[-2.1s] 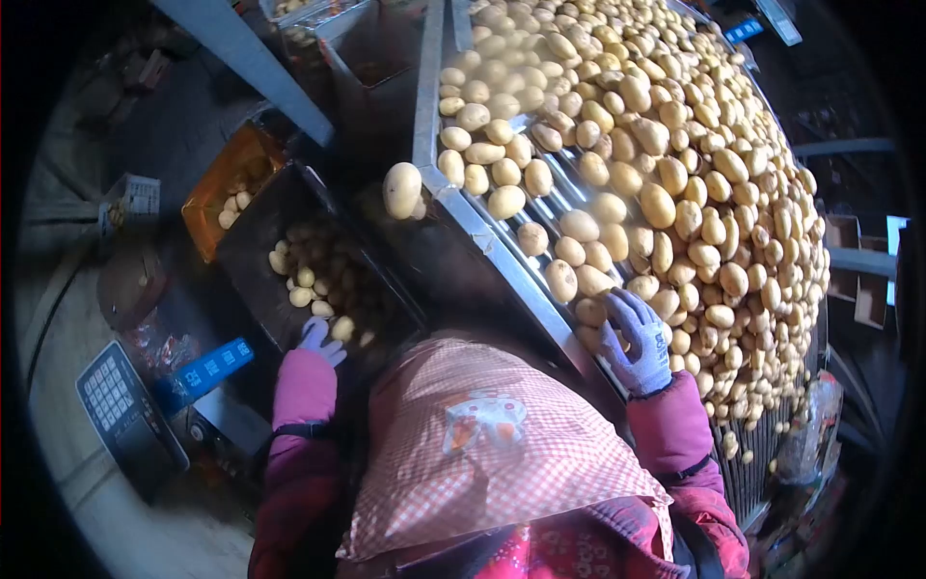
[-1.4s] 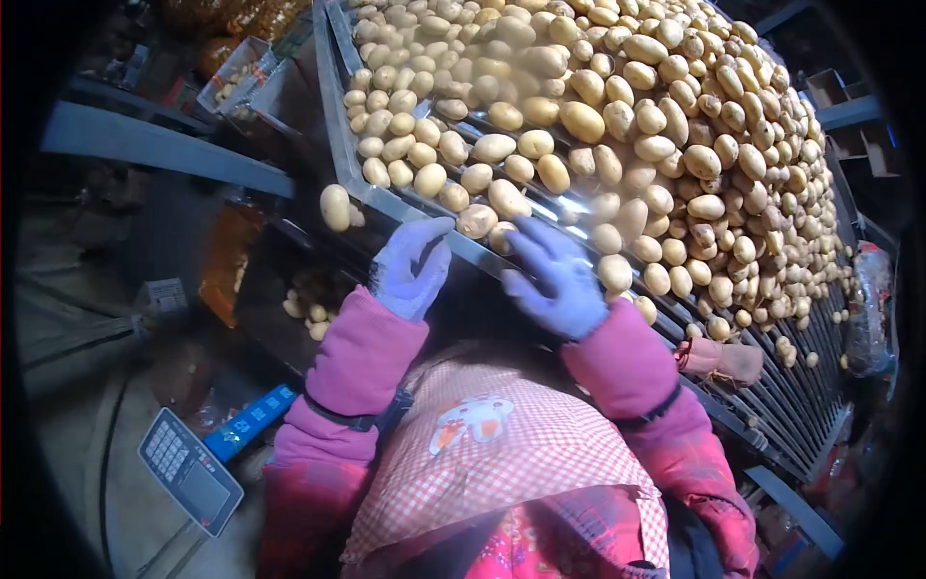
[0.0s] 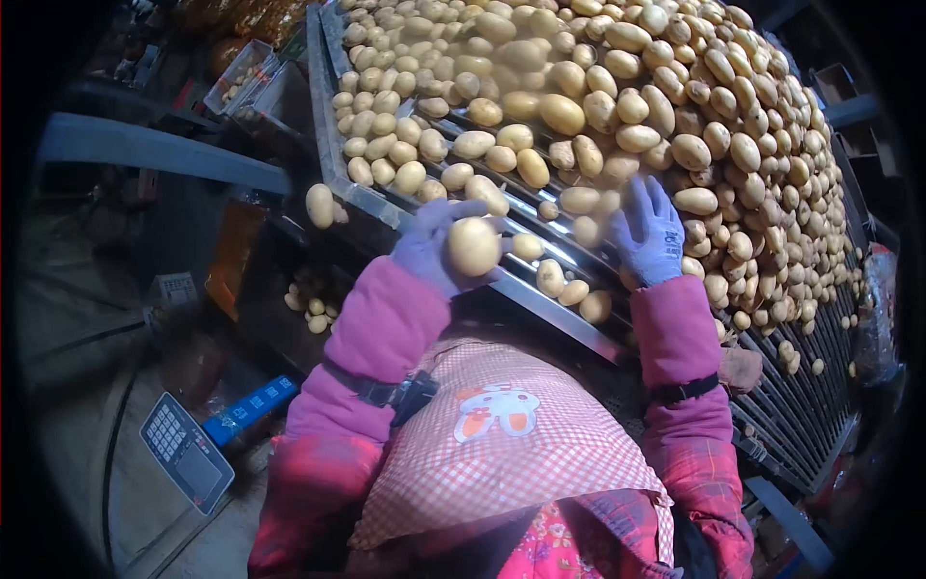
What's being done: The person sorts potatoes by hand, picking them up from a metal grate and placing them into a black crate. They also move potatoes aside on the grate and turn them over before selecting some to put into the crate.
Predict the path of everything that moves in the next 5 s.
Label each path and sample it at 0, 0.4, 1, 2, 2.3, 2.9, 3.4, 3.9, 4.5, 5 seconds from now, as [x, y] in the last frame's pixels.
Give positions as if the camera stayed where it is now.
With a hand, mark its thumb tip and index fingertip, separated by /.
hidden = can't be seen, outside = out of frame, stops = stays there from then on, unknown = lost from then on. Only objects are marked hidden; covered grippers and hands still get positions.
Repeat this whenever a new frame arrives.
small pale potato: hidden hidden hidden [571, 129] [574, 143] [555, 134] [333, 312] hidden hidden hidden
large yellow potato: [561, 114] [561, 114] [561, 114] [561, 114] [561, 114] [561, 114] [561, 114] [534, 167] [526, 162] [421, 221]
oblong pale potato: hidden hidden hidden [550, 201] [550, 201] [550, 201] [550, 201] [550, 201] [550, 197] [378, 195]
left hand: [433, 201]/[481, 201] [331, 278]/[328, 261] [523, 208]/[492, 187] [551, 121]/[552, 86] [577, 138]/[566, 116] [557, 154]/[566, 127] [330, 322]/[321, 293] [544, 233]/[565, 184] [544, 218]/[551, 173] [360, 203]/[397, 186]
right hand: [620, 218]/[638, 178] [644, 280]/[652, 254] [639, 317]/[647, 297] [637, 315]/[644, 297] [638, 316]/[646, 296] [638, 314]/[637, 301] [635, 310]/[633, 300] [637, 312]/[638, 301] [635, 314]/[635, 302] [642, 308]/[638, 298]

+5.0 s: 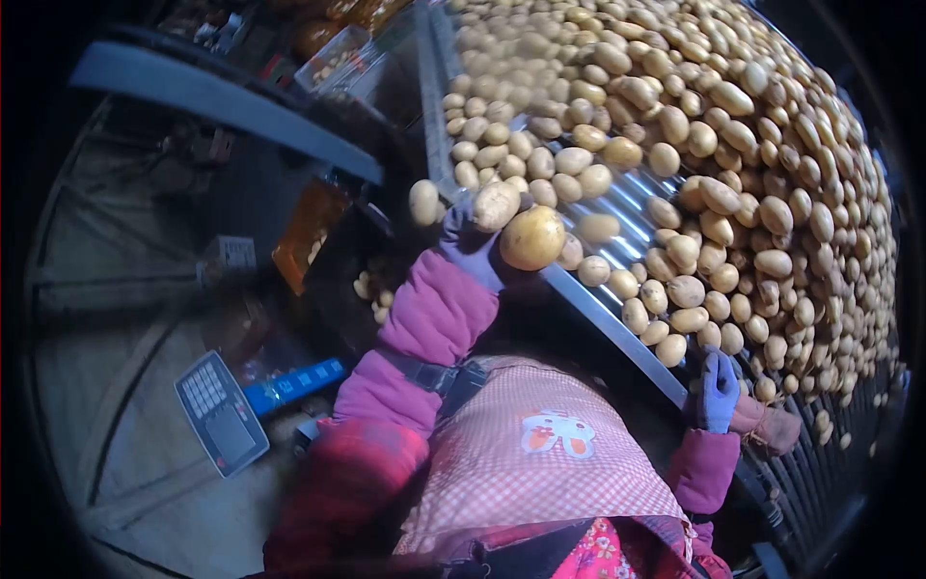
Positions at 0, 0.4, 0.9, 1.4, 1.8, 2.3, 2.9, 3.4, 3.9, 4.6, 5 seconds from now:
large yellow potato: [531, 239] [412, 358] [400, 290] [293, 232] hidden hidden hidden hidden hidden hidden hidden
oblong pale potato: [495, 206] [400, 323] hidden hidden hidden hidden hidden hidden hidden hidden hidden
large greyish potato: [721, 197] [721, 197] [721, 197] [721, 197] [721, 197] [721, 197] [684, 213] [503, 171] hidden hidden hidden
left hand: [481, 211]/[517, 200] [413, 358]/[421, 341] [365, 286]/[388, 268] [289, 241]/[299, 234] [547, 199]/[546, 178] [631, 278]/[644, 239] [691, 240]/[695, 192] [518, 190]/[513, 157] [621, 216]/[631, 188] [690, 315]/[683, 275] [673, 313]/[699, 272]
right hand: [710, 358]/[707, 348] [710, 356]/[707, 349] [716, 352]/[714, 348] [710, 355]/[711, 353] [705, 359]/[703, 358] [714, 359]/[716, 352] [715, 360]/[715, 352] [715, 359]/[713, 351] [716, 357]/[718, 350] [696, 375]/[702, 354] [695, 374]/[700, 352]

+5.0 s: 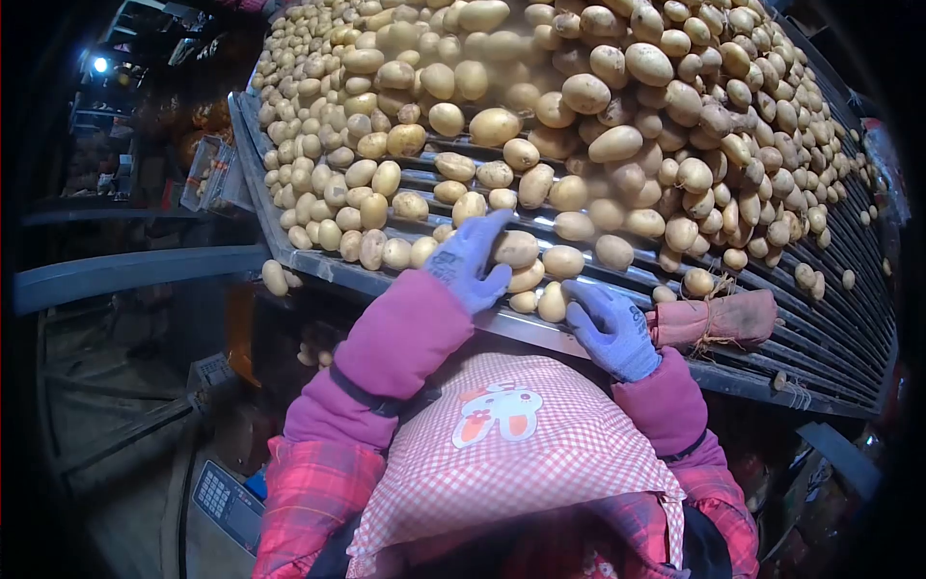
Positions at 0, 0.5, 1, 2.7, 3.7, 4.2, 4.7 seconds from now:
oblong tan potato: [515, 249] [515, 249] [444, 222] [362, 245] hidden hidden hidden
blemished oval potato: [525, 275] [525, 275] [525, 275] [410, 227] hidden hidden hidden
left hand: [504, 265]/[507, 209] [528, 273]/[507, 223] [420, 202]/[474, 207] [417, 262]/[390, 216] [289, 358]/[294, 346] [262, 282]/[284, 271] [316, 184]/[316, 172]
right hand: [569, 313]/[569, 287] [570, 311]/[571, 284] [570, 308]/[570, 284] [447, 178]/[422, 159] [380, 208]/[381, 189] [446, 223]/[431, 198] [483, 229]/[472, 205]

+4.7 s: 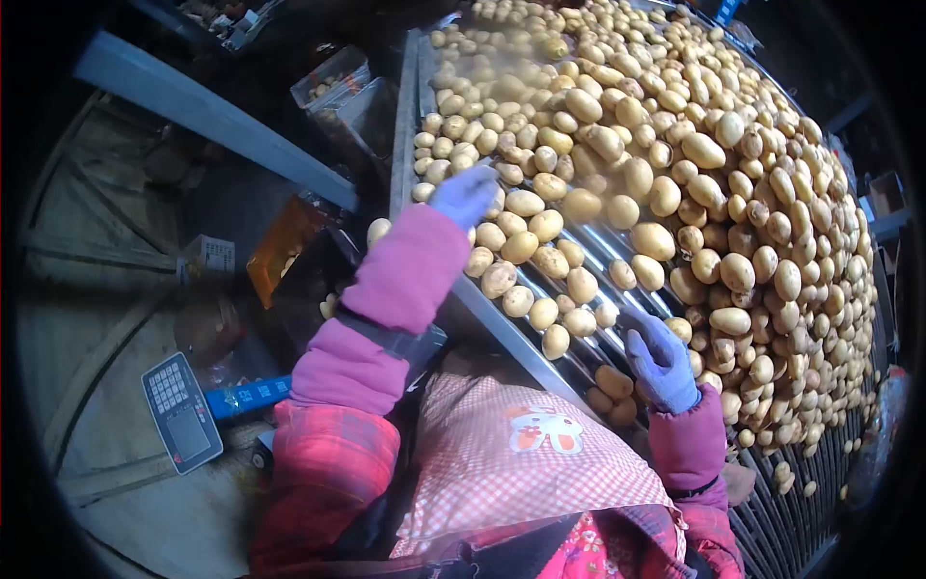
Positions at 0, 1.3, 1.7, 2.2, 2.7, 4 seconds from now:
left hand: [494, 191]/[493, 176] [385, 120]/[379, 107] [475, 181]/[482, 170] [461, 178]/[451, 155] [509, 225]/[510, 201] [487, 165]/[474, 126]
right hand: [627, 337]/[625, 311] [624, 317]/[618, 301] stops

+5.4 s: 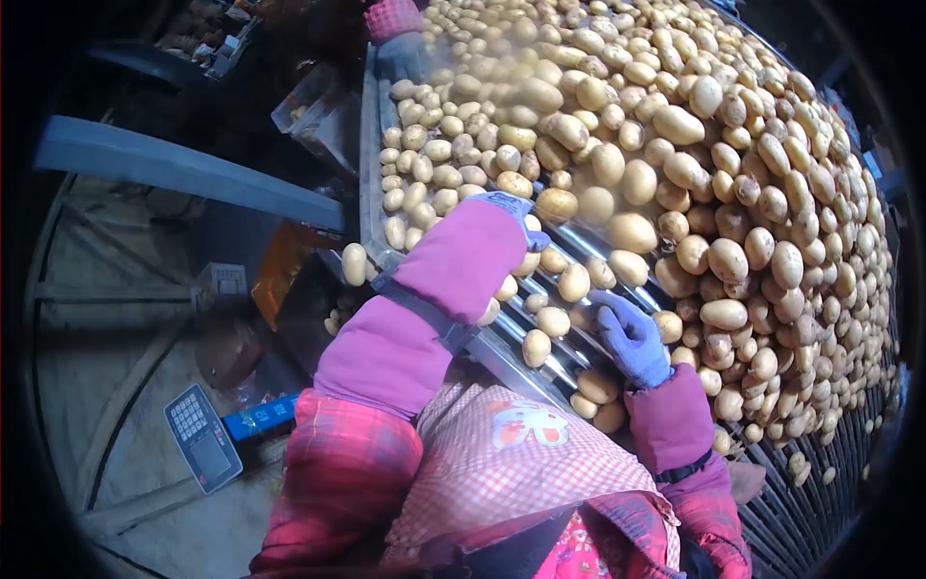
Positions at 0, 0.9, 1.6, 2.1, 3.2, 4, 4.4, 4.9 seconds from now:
oblong pale potato: hidden hidden [563, 266] [563, 266] [519, 286] [516, 285] [514, 284] [508, 295]
round pale potato: [595, 206] [595, 206] [595, 206] [595, 206] hidden [506, 252] [495, 265] [489, 277]
speckled golden potato: [556, 206] [556, 206] [556, 206] [556, 206] [556, 206] [556, 206] [529, 198] [497, 249]
left hand: [551, 237]/[530, 224] [415, 202]/[420, 192] [490, 252]/[485, 226] [480, 276]/[480, 245] [494, 251]/[529, 247] [454, 230]/[512, 233] [444, 230]/[505, 234] [435, 234]/[506, 223]
right hand: [601, 315]/[593, 298] [606, 312]/[596, 300] [602, 343]/[593, 323] [610, 336]/[605, 308] [584, 217]/[587, 185] [541, 187]/[549, 166] [520, 197]/[526, 176] [540, 215]/[515, 194]

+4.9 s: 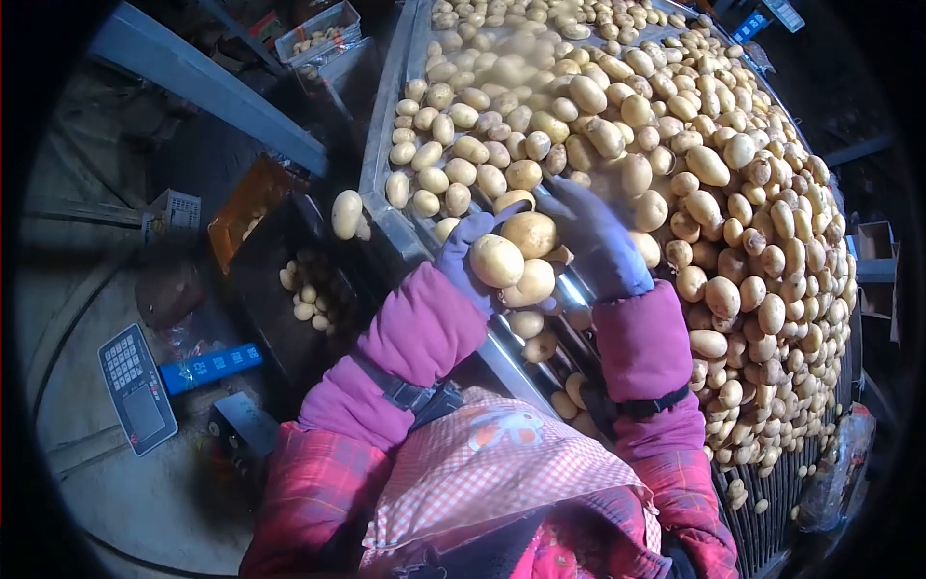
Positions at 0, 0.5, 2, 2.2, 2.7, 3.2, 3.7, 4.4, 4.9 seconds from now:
oblong pale potato: [528, 284] [379, 302] hidden hidden hidden hidden hidden hidden hidden
round pale potato: [496, 261] [337, 302] hidden hidden hidden hidden hidden hidden hidden
speckled golden potato: [528, 234] [358, 263] hidden hidden hidden hidden hidden hidden hidden
oval yellow potato: [514, 203] [514, 203] [521, 196] [519, 197] [285, 277] hidden hidden hidden hidden
small tan potato: hidden [531, 227] [541, 226] [501, 232] [295, 313] hidden hidden hidden hidden
left hand: [473, 202]/[541, 211] [307, 264]/[357, 231] [534, 247]/[540, 204] [534, 204]/[535, 197] [294, 291]/[281, 264] [515, 145]/[498, 102] [524, 195]/[536, 154] [531, 181]/[543, 146] [526, 76]/[534, 64]
right hand: [591, 214]/[557, 184] [582, 227]/[577, 209] [610, 217]/[604, 201] [609, 219]/[600, 205] [607, 221]/[599, 206] [601, 223]/[592, 210] [601, 224]/[595, 208] [595, 226]/[592, 206] [593, 225]/[591, 208]

